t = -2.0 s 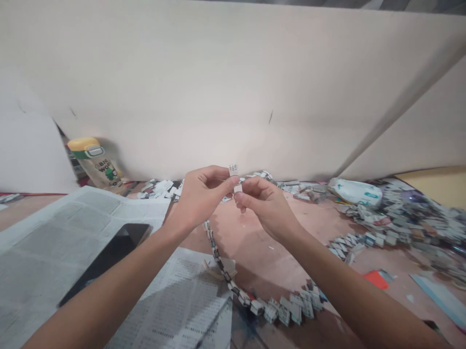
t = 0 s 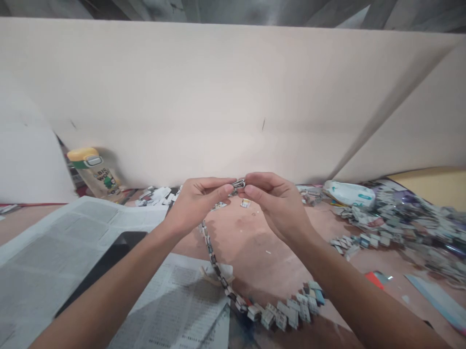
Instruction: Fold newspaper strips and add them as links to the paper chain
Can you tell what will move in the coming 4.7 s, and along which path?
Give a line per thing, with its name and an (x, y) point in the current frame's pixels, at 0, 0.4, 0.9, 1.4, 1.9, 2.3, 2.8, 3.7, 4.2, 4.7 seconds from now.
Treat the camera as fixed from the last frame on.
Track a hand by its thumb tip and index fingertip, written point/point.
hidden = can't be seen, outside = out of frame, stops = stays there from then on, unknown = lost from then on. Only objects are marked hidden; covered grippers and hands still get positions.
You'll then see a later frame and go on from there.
folded newspaper strip link: (239, 184) (240, 188) (240, 188) (243, 193) (243, 196) (242, 200) (241, 201) (219, 175) (237, 185) (242, 186)
zigzag paper chain: (268, 316) (268, 316) (268, 316) (268, 316) (268, 316) (268, 316) (268, 316) (268, 316) (268, 316) (261, 328)
left hand: (237, 187)/(242, 182) (246, 201)/(247, 186) (242, 197)/(246, 194) (243, 194)/(243, 207) (248, 197)/(242, 210) (245, 200)/(237, 214) (245, 200)/(242, 215) (219, 177)/(224, 188) (198, 215)/(207, 199) (210, 208)/(209, 206)
right hand: (246, 187)/(249, 179) (247, 188)/(249, 181) (243, 198)/(243, 187) (246, 199)/(240, 189) (246, 202)/(241, 193) (245, 207)/(236, 196) (243, 207)/(236, 199) (219, 180)/(217, 173) (235, 179)/(236, 181) (241, 179)/(237, 178)

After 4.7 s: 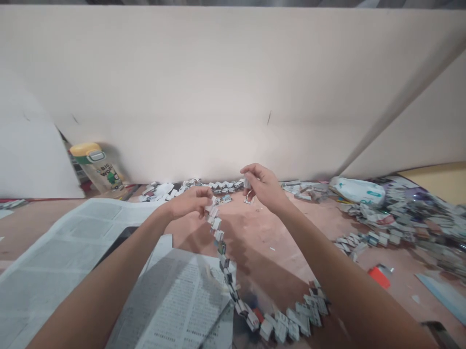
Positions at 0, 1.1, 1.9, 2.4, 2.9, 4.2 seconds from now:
folded newspaper strip link: (247, 181) (227, 191) hidden hidden hidden hidden
zigzag paper chain: (267, 326) (266, 319) (274, 305) (277, 304) (266, 320) (266, 308)
left hand: (214, 204)/(212, 202) (222, 186)/(214, 187) (222, 186)/(218, 191) (224, 182)/(220, 189) (229, 182)/(226, 190) (225, 178)/(232, 183)
right hand: (245, 174)/(241, 174) (224, 188)/(235, 201) (224, 192)/(233, 201) (227, 192)/(233, 199) (230, 185)/(240, 198) unknown

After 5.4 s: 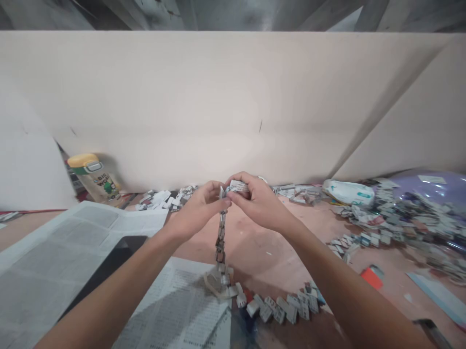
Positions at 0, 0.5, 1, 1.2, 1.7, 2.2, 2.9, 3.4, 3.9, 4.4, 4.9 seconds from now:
folded newspaper strip link: (237, 187) (238, 191) (239, 191) (238, 192) (238, 188) (233, 192) (229, 191) (222, 189) (224, 185) (222, 188) (220, 188)
zigzag paper chain: (254, 306) (253, 304) (253, 303) (253, 303) (253, 305) (254, 305) (252, 300) (251, 292) stops
left hand: (232, 198)/(230, 194) (231, 202)/(225, 197) (230, 201)/(223, 195) (228, 203)/(223, 197) (226, 196)/(226, 198) (225, 191)/(226, 193) (226, 187)/(220, 189) (227, 190)/(215, 187) (225, 190)/(214, 187) (225, 193)/(213, 192) (224, 193)/(218, 193)

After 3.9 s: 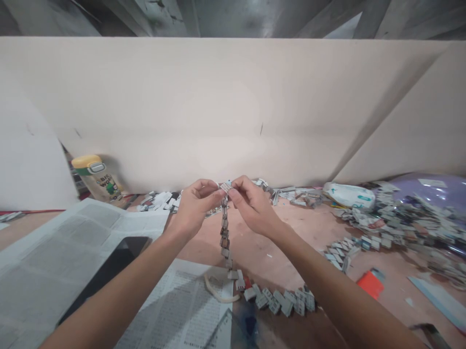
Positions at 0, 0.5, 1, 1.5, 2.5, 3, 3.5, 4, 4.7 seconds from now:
folded newspaper strip link: (226, 187) (224, 190) (222, 190) (224, 190) (223, 186) (227, 188) (226, 190) (226, 200) (221, 194)
zigzag paper chain: (251, 294) (251, 295) (252, 295) (252, 299) (253, 298) (253, 302) (252, 301) (250, 296) (268, 258)
left hand: (226, 191)/(215, 189) (226, 194)/(215, 194) (226, 195)/(220, 195) (223, 185)/(222, 194) (223, 190)/(218, 181) (227, 196)/(229, 199) (223, 192)/(228, 197) (229, 201)/(227, 204) (227, 198)/(221, 188)
right hand: (231, 191)/(234, 196) (230, 192)/(230, 195) (228, 193)/(228, 195) (231, 194)/(231, 198) (228, 195)/(228, 191) (229, 195)/(236, 188) (231, 198)/(230, 186) (230, 201)/(228, 199) (228, 197)/(230, 198)

